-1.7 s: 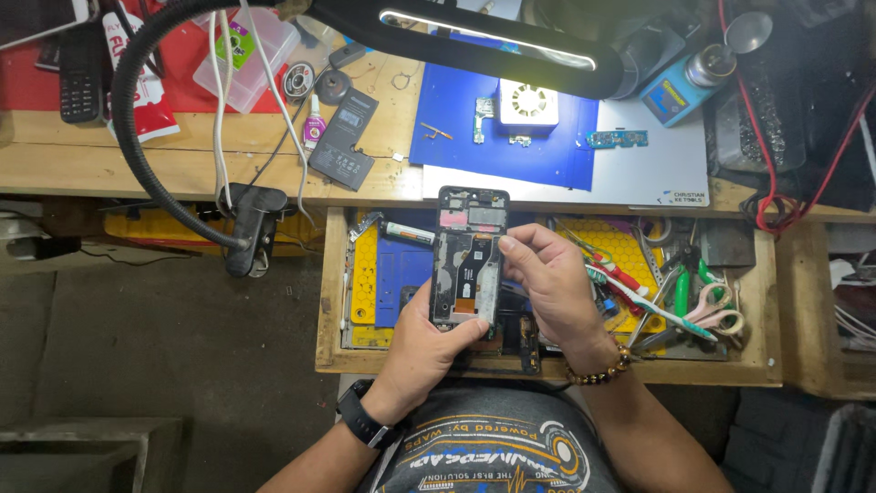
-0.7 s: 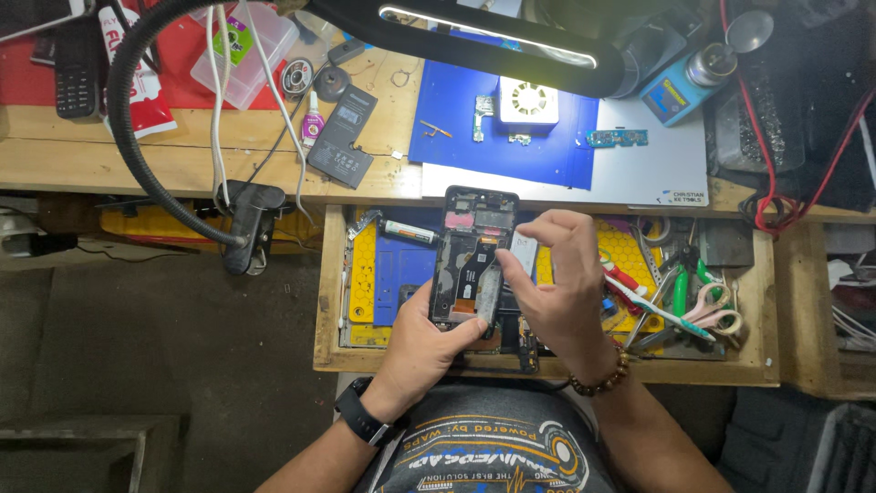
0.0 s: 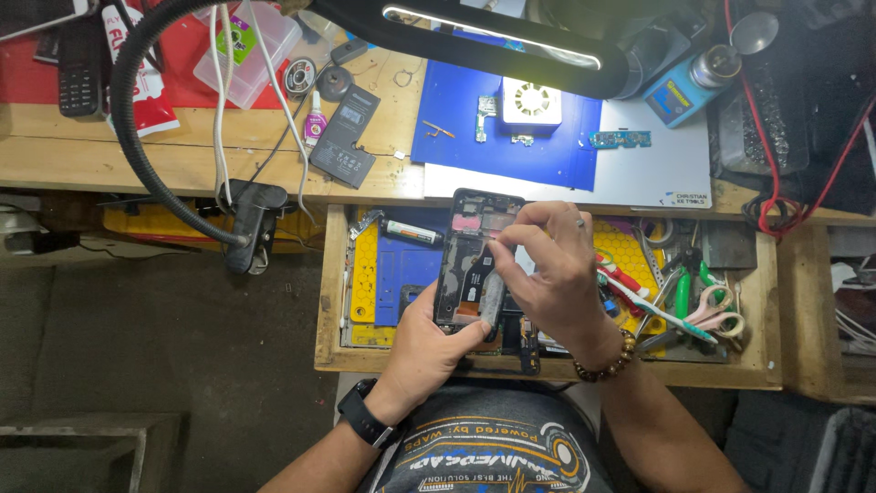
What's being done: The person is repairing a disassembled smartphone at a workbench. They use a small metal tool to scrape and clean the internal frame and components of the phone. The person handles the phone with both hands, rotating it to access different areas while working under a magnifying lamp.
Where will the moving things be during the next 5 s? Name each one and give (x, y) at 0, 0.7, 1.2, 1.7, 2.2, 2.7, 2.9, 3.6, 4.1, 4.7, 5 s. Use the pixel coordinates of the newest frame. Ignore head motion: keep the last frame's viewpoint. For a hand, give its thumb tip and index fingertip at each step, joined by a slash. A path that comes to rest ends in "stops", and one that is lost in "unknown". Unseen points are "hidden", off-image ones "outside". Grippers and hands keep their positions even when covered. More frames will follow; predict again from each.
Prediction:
dark phone chassis with pink pad: (478, 263) (475, 263) (476, 263) (480, 265) (479, 261) (477, 261) (476, 261) (469, 250) (466, 255) (452, 257) (439, 251)
left hand: (488, 323)/(484, 290) (486, 324)/(482, 295) (489, 323)/(484, 292) (493, 328)/(488, 290) (491, 325)/(487, 284) (491, 323)/(486, 284) (490, 323)/(484, 283) (486, 314)/(479, 277) (436, 275)/(475, 275) (422, 281)/(434, 262) (409, 280)/(421, 262)
right hand: (493, 246)/(505, 241) (489, 246)/(499, 240) (490, 256)/(474, 233) (504, 242)/(499, 221) (539, 227)/(536, 217) (529, 251)/(531, 235) (529, 265)/(528, 251) (498, 289)/(489, 268) (498, 282)/(486, 264) (491, 280)/(478, 262) (505, 271)/(494, 251)

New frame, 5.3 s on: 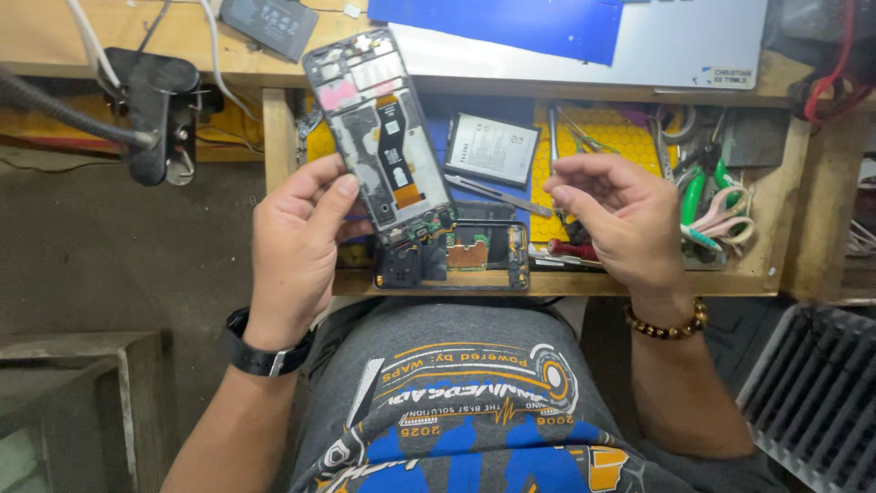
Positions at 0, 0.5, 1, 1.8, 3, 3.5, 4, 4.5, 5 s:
dark phone chassis with pink pad: (379, 136) (357, 136) (353, 135) (350, 134) (374, 158) (384, 177) (372, 206) (394, 226) (375, 209)
black plastic phone midframe: (453, 256) (453, 256) (445, 257) (460, 257) (533, 183) (540, 184) (532, 186) (523, 198) (518, 188)
left hand: (351, 180)/(365, 158) (336, 178)/(348, 160) (327, 179)/(339, 161) (323, 182)/(336, 166) (338, 191)/(352, 177) (345, 208)/(358, 192) (341, 239)/(357, 225) (362, 256)/(375, 242) (345, 240)/(359, 227)
right hand: (561, 189)/(560, 163) (538, 274)/(543, 257) (521, 298)/(519, 281) (544, 284)/(541, 270) (610, 228)/(605, 215) (592, 231)/(593, 218) (583, 244)/(590, 233) (568, 267)/(575, 257) (555, 258)/(565, 250)

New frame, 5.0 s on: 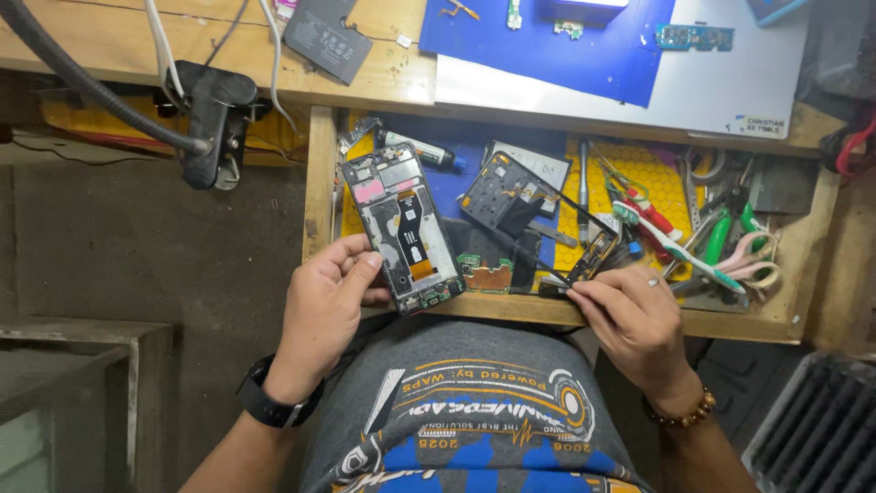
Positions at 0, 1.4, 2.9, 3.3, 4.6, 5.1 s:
dark phone chassis with pink pad: (402, 229) (448, 231) (482, 230) stops
black plastic phone midframe: (539, 219) (563, 209) stops
left hand: (374, 256)/(387, 244) (388, 262)/(381, 229) (402, 251)/(388, 227) (404, 240)/(386, 240) stops
right hand: (574, 290)/(584, 283) (477, 291)/(479, 202) (555, 282)/(557, 213) outside unknown

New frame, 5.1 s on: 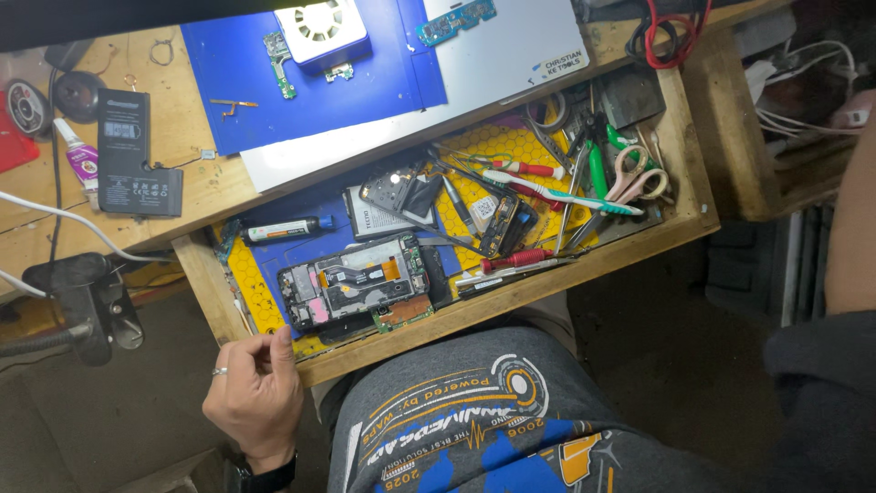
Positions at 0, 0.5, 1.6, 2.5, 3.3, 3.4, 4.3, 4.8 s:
phone screen assembly with silver frame: hidden hidden hidden (532, 146) (316, 269) (324, 270) (343, 271) (343, 271)
left hand: (286, 325)/(273, 346) (281, 329)/(269, 347) (282, 327)/(267, 345) (288, 309)/(283, 309) (303, 284)/(299, 250) (307, 282)/(305, 248) (306, 277)/(312, 241) (311, 283)/(309, 236)
right hand: (768, 4)/(776, 10) outside outside (621, 174)/(617, 172) (377, 271)/(362, 240) (380, 273)/(364, 234) (395, 288)/(382, 249) (393, 284)/(381, 249)

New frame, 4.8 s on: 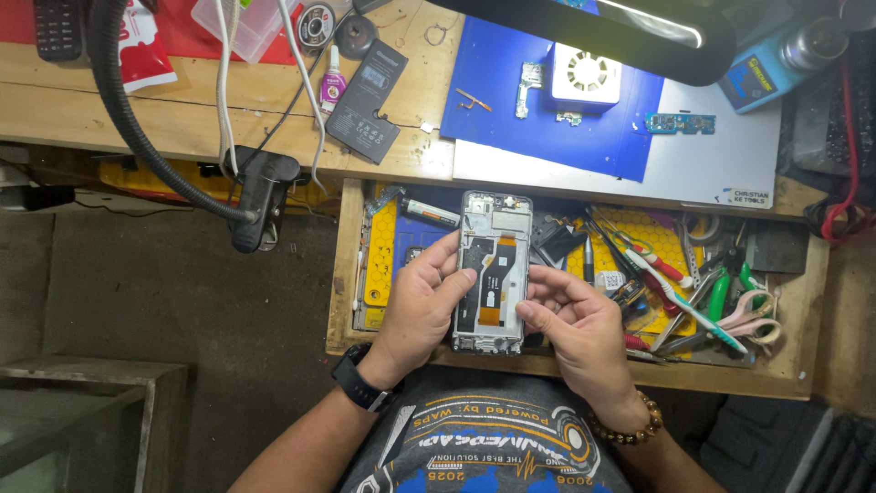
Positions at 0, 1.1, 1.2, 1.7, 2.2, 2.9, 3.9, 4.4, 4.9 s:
black plastic phone midframe: (567, 252) (567, 252) (567, 252) (567, 252) (567, 252) (567, 262) (524, 287) stops
phone screen assembly with silver frame: (493, 273) (500, 276) (501, 276) (484, 261) (439, 243) (434, 241) (440, 242) (385, 229) (395, 225)
gray metal precision knife: (589, 257) (589, 257) (589, 257) (589, 257) (589, 257) (589, 257) (589, 257) (591, 251) (696, 266)
left hand: (473, 270)/(485, 229) (504, 302)/(491, 239) (508, 305)/(490, 240) (469, 286)/(473, 235) (429, 269)/(429, 215) (423, 265)/(422, 212) (429, 267)/(427, 216) (384, 261)/(372, 209) (389, 258)/(376, 207)
right hand: (526, 307)/(525, 270) (519, 301)/(503, 271) (519, 301)/(503, 270) (566, 286)/(567, 254) (612, 281)/(636, 255) (572, 309)/(618, 242) (597, 262)/(610, 243) (591, 258)/(598, 243) (686, 257)/(690, 258)

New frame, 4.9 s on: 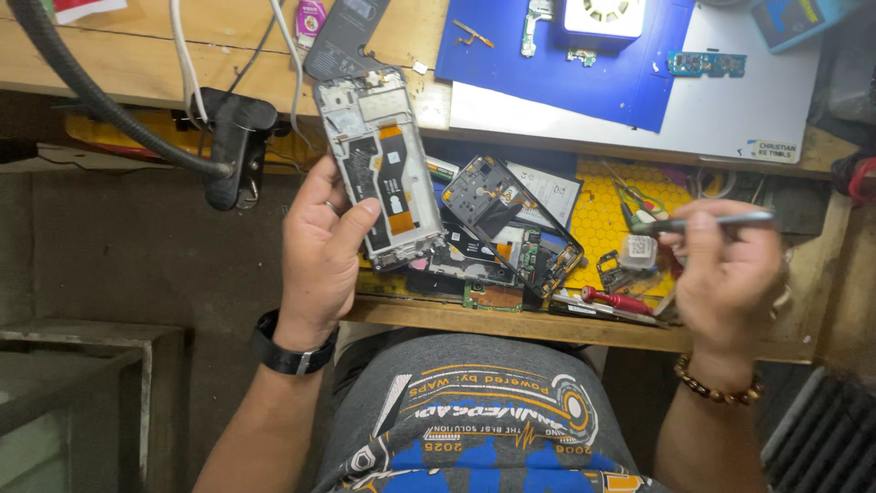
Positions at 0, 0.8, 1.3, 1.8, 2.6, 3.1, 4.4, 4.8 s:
phone screen assembly with silver frame: (381, 167) (460, 144) (459, 115) (456, 109) (445, 104) (448, 97) (455, 91) (463, 94)
gray metal precision knife: (705, 222) (636, 204) (634, 181) (638, 183) (642, 178) (640, 179) (487, 242) (519, 241)
left hand: (374, 203)/(360, 146) (453, 177)/(439, 120) (454, 155)/(434, 98) (457, 148)/(430, 93) (449, 141)/(422, 86) (452, 140)/(424, 85) (458, 138)/(429, 78) (464, 139)/(434, 76)
right hand: (697, 209)/(701, 211) (599, 201)/(613, 179) (585, 162)/(603, 147) (585, 164)/(593, 146) (590, 162)/(598, 145) (590, 162)/(596, 144) (477, 197)/(486, 185) (518, 197)/(527, 194)

